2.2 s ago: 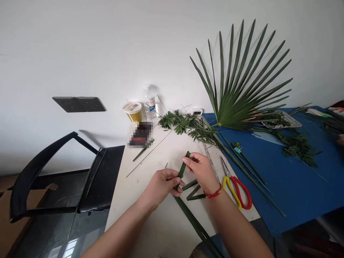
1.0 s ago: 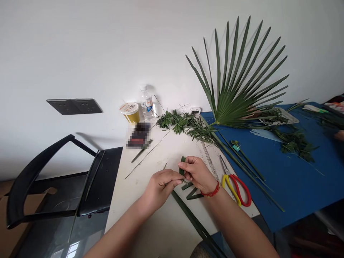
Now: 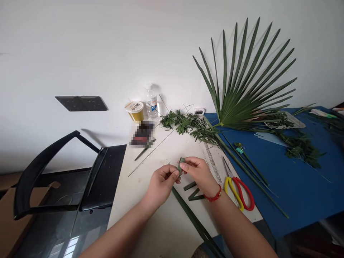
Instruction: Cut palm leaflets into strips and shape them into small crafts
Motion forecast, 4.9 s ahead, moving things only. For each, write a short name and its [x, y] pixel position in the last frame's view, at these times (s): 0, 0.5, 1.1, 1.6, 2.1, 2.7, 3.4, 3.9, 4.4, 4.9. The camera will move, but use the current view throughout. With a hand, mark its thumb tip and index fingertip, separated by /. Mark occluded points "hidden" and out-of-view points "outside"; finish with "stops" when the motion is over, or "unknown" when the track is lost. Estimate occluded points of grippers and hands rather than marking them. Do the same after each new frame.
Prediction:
folded palm leaf strip: [181, 166] [181, 167] [182, 165] [182, 165] [184, 166] [184, 165] [181, 172] [184, 170] [185, 171] [186, 191]
left hand: [180, 170]/[178, 178] [180, 172]/[179, 178] [178, 169]/[175, 180] [179, 169]/[178, 178] [180, 174]/[180, 182] [179, 169]/[178, 177] [172, 176]/[172, 184] [174, 169]/[176, 177] [173, 169]/[174, 177] [178, 181]/[176, 189]
right hand: [180, 164]/[182, 169] [181, 163]/[184, 171] [182, 161]/[182, 166] [182, 162]/[181, 162] [181, 167]/[180, 167] [181, 165]/[179, 166] [180, 171]/[177, 174] [182, 169]/[180, 174] [181, 170]/[180, 176] [181, 180]/[185, 185]

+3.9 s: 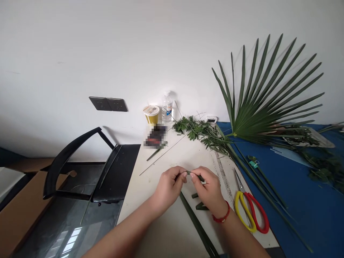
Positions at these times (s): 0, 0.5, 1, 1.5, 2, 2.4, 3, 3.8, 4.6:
red and yellow scissors: [248, 205] [248, 205] [248, 205] [248, 205] [248, 205] [248, 205] [246, 204] [202, 217] [201, 215]
folded palm leaf strip: [195, 176] [196, 177] [196, 196] [194, 201] [192, 193] [182, 181] [178, 181] [181, 191] [182, 190]
left hand: [185, 173]/[187, 181] [184, 173]/[185, 181] [188, 186]/[186, 194] [189, 187]/[186, 192] [189, 179]/[184, 185] [182, 169]/[178, 177] [181, 169]/[180, 176] [188, 177]/[185, 181] [188, 175]/[186, 181]
right hand: [194, 174]/[191, 179] [193, 175]/[190, 181] [191, 185]/[195, 191] [192, 188]/[196, 193] [192, 180]/[199, 187] [205, 175]/[204, 178] [244, 210]/[252, 207] [195, 224]/[203, 219] [192, 219]/[200, 221]

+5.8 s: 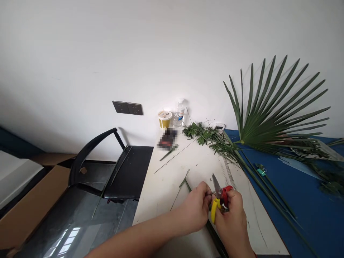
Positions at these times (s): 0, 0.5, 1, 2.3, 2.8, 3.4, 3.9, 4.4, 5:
red and yellow scissors: [220, 196] [236, 208] [232, 197] [247, 200] [240, 196] [238, 192] [248, 200] stops
folded palm leaf strip: [211, 195] [219, 200] [208, 186] [166, 153] [166, 153] [166, 153] [166, 153] [168, 151] [163, 150]
short palm leaf strip: [217, 192] [217, 192] [217, 192] [217, 192] [224, 190] [222, 178] [234, 192] [240, 192] [235, 190]
left hand: [210, 198]/[211, 198] [212, 203]/[214, 206] [201, 187]/[206, 190] [192, 165]/[191, 164] [215, 195]/[212, 200] [210, 183]/[213, 188] [196, 165]/[191, 163] [166, 152]/[167, 152] [168, 156]/[166, 159]
right hand: [213, 200]/[221, 195] [222, 200]/[231, 199] [223, 197]/[229, 194] [252, 207]/[253, 199] [250, 203]/[250, 193] [246, 196]/[246, 191] [229, 186]/[228, 197] [234, 187]/[230, 191] [229, 185]/[226, 190]

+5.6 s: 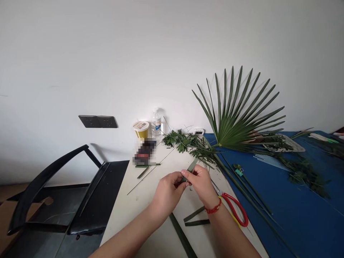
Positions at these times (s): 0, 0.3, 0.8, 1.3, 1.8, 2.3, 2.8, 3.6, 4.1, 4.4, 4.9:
short palm leaf strip: [189, 170] [189, 171] [187, 171] [186, 177] [184, 178] [182, 178] [195, 166] [182, 177] [183, 180] [184, 185] [183, 188]
left hand: [187, 183]/[186, 184] [183, 184]/[186, 187] [183, 180]/[185, 181] [186, 180]/[182, 183] [184, 175]/[181, 180] [179, 173]/[175, 179] [175, 168]/[173, 171] [180, 176]/[177, 169] [183, 174]/[180, 177] [185, 177]/[183, 181] [185, 181]/[186, 187]
right hand: [182, 170]/[189, 176] [182, 171]/[186, 176] [182, 173]/[186, 178] [182, 176]/[185, 177] [183, 177]/[184, 176] [184, 171]/[190, 178] [195, 166]/[198, 169] [182, 178]/[184, 175] [182, 178]/[186, 180] [184, 178]/[186, 177] [185, 174]/[187, 182]

